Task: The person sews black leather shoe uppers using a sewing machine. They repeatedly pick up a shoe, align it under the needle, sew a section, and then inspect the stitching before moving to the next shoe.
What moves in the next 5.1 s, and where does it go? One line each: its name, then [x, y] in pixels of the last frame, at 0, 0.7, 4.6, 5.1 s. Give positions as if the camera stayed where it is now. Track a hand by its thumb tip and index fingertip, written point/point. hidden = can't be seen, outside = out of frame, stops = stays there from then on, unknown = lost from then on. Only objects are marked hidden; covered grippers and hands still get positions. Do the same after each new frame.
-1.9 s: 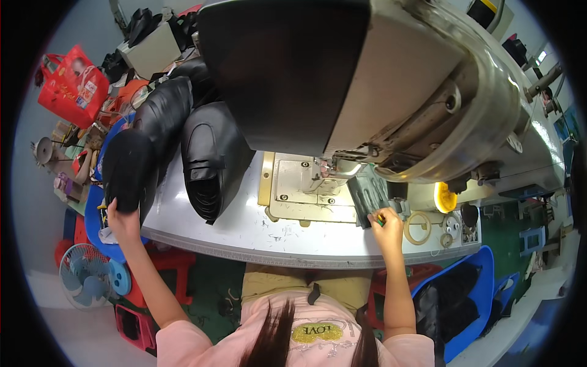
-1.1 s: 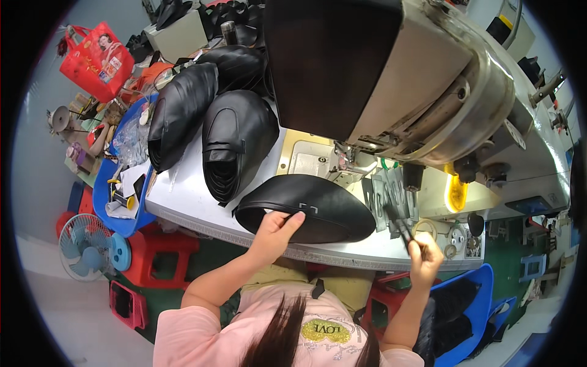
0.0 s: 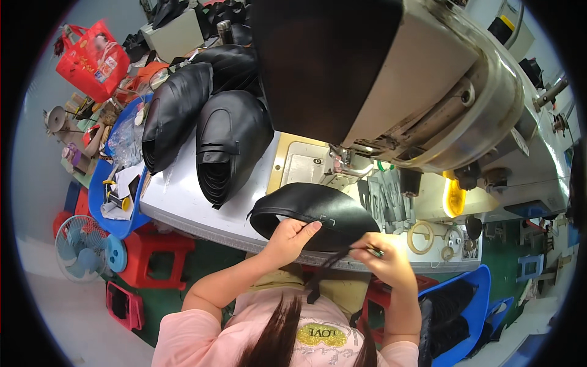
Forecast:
slotted black leather strap: [330, 264] [321, 249] hidden hidden
small thread snips: [372, 250] [357, 239] hidden hidden
left hand: [319, 223]/[303, 243] [334, 240]/[332, 242] unknown
right hand: [359, 251]/[355, 247] [343, 237]/[350, 236] [471, 238]/[471, 224] [512, 235]/[512, 228]

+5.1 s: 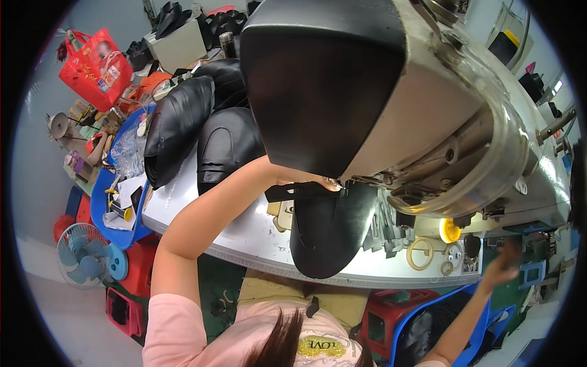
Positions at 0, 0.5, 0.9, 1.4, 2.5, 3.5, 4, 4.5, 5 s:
black leather shoe upper: hidden [331, 222] [329, 221] [324, 223] [323, 255] [304, 226] [323, 232] [328, 233] [328, 236]
slotted black leather strap: hidden [302, 188] [301, 185] [282, 251] [303, 269] [297, 258] [301, 260] hidden hidden
small thread snips: hidden hidden hidden hidden [384, 227] [352, 259] hidden hidden hidden
right hand: [511, 248]/[511, 241] [525, 230]/[530, 227] [521, 247]/[516, 239] [369, 248]/[364, 234] [363, 228]/[370, 229] [326, 263]/[341, 250] [335, 265]/[334, 241] stops

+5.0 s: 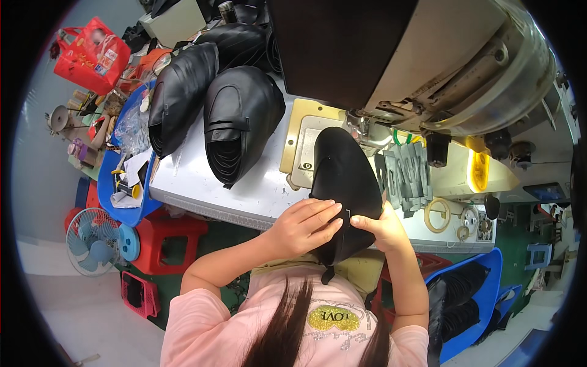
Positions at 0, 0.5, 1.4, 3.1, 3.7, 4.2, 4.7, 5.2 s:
black leather shoe upper: [346, 191] [338, 190] [362, 183] [363, 173] [361, 171] [363, 171] [363, 173] [364, 178]
left hand: [327, 231]/[336, 222] [322, 231]/[331, 221] [338, 151]/[349, 143] [341, 139]/[349, 133] [338, 138]/[344, 133] [342, 135]/[345, 132] [339, 138]/[346, 133] [341, 148]/[351, 141]
right hand: [353, 223]/[350, 200] [348, 218]/[341, 193] [381, 176]/[391, 175] [564, 209]/[565, 205] [562, 213]/[565, 210] [563, 207]/[560, 206] [489, 227]/[491, 210] [522, 223]/[525, 213]

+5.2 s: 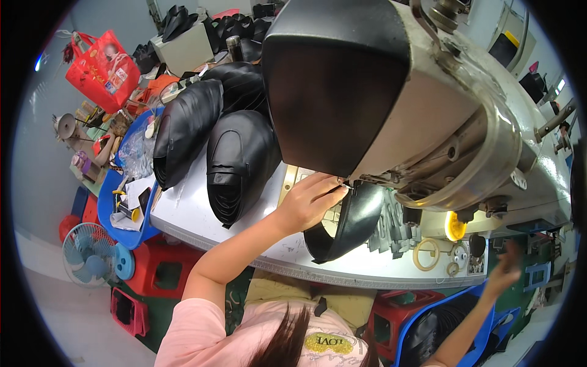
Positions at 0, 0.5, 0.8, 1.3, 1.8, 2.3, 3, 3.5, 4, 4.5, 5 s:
black leather shoe upper: [353, 223] [352, 223] [350, 222] [352, 221] [278, 250] [271, 260] [243, 157] [237, 154] stops
black leather shoe upper: hidden hidden hidden hidden hidden hidden hidden hidden [188, 125] [177, 136] [236, 230]
small thread snips: hidden hidden hidden hidden [332, 235] [311, 237] [357, 256] [361, 254] [352, 258] [374, 227] [371, 221]
left hand: [332, 197]/[342, 191] [334, 196]/[344, 190] [336, 196]/[342, 190] [330, 195]/[339, 188] [283, 230]/[286, 218] [273, 244]/[274, 235] [232, 192]/[242, 177] [245, 217]/[241, 200] [149, 163]/[155, 164] [142, 163]/[144, 159] [187, 234]/[200, 219]
right hand: [510, 252]/[514, 243] [534, 228]/[535, 223] [521, 242]/[519, 237] [470, 257]/[469, 250] [330, 239]/[342, 230] [309, 239]/[322, 235] [349, 257]/[359, 255] [355, 254]/[364, 253] [351, 258]/[354, 255] [370, 226]/[378, 223] [366, 223]/[377, 221]

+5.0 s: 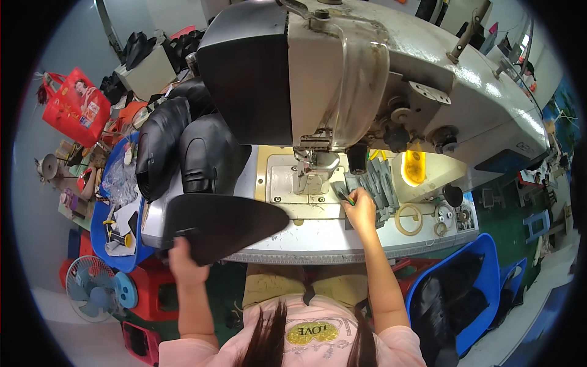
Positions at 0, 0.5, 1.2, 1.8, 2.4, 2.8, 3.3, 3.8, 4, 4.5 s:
black leather shoe upper: [218, 225] [299, 214] [305, 214] [293, 213] [295, 201] [303, 208] [307, 214] [306, 210] [308, 201] hidden
slotted black leather strap: [341, 193] [331, 258] [313, 260] [285, 247] [281, 216] [270, 226] hidden hidden hidden hidden
small thread snips: [349, 199] [343, 215] [331, 247] [339, 206] [335, 199] [341, 191] [358, 184] [357, 185] [356, 190] hidden
left hand: [176, 237]/[186, 223] [294, 225]/[304, 225] [307, 228]/[311, 226] [300, 229]/[302, 226] [293, 217]/[291, 208] [295, 206]/[292, 202] unknown
right hand: [345, 202]/[354, 198] [332, 241]/[341, 251] [309, 249]/[321, 259] [316, 234]/[317, 211] [305, 220]/[305, 201] [310, 205]/[316, 190] [335, 181]/[334, 175] [330, 181]/[338, 171] [341, 186]/[342, 198] [561, 160]/[558, 159]

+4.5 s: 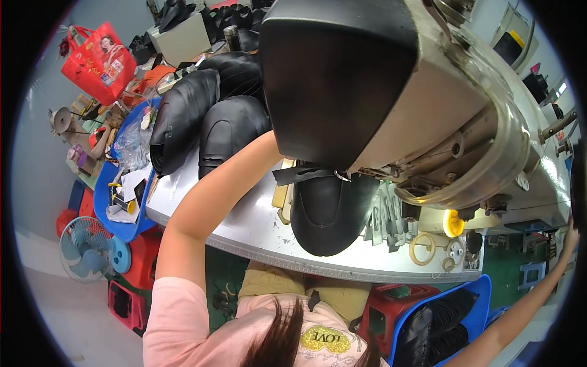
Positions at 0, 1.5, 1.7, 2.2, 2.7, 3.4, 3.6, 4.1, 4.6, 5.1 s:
black leather shoe upper: hidden hidden hidden hidden [337, 211] [286, 234] [290, 233] [323, 243] [298, 220] [305, 220]
slotted black leather strap: hidden hidden hidden hidden [309, 178] [309, 224] [309, 236] [309, 265] [293, 251] [297, 250]
small thread snips: hidden [474, 262] hidden hidden hidden [309, 266] [336, 257] [386, 221] [351, 260] [348, 260]
right hand: [572, 223]/[569, 221] [477, 247]/[474, 239] [541, 234]/[543, 229] [519, 232]/[519, 226] [471, 251]/[468, 244] [318, 271]/[324, 264] [336, 260]/[344, 254] [370, 222]/[376, 213] [331, 260]/[329, 262] [328, 258]/[330, 261]

